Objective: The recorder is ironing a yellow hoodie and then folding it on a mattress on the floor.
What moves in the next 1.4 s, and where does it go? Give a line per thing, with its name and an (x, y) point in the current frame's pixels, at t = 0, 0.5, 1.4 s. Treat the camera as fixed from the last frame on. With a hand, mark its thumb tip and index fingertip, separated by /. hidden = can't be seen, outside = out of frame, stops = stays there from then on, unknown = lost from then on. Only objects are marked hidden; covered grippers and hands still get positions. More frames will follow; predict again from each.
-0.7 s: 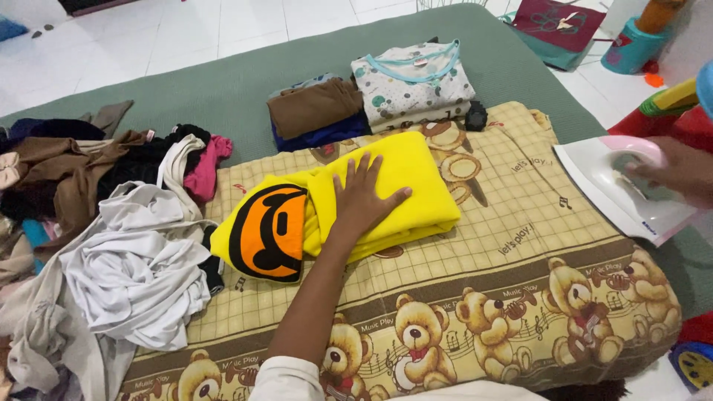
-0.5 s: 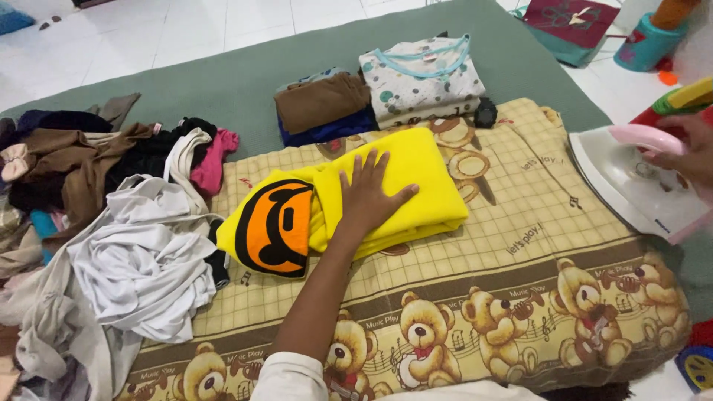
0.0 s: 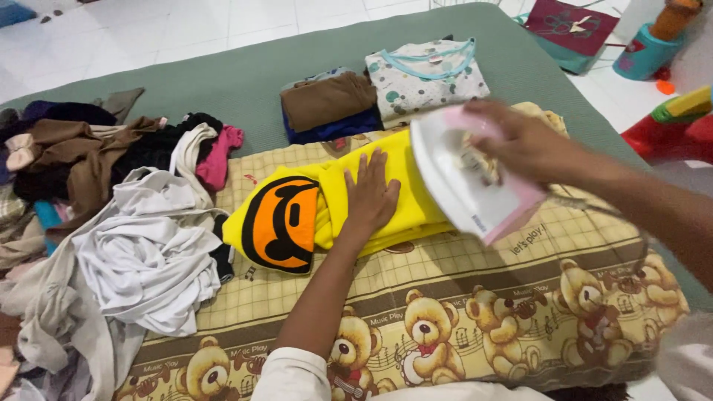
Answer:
pink and white iron: (477, 173) (455, 163) (586, 205)
yellow hoodie with monkey face: (345, 200) (345, 200) (376, 194)
left hand: (399, 184)/(383, 153) (389, 206)/(368, 160) (375, 146)/(346, 125)
right hand: (467, 144)/(466, 113) (450, 136)/(442, 105) (432, 241)/(436, 232)

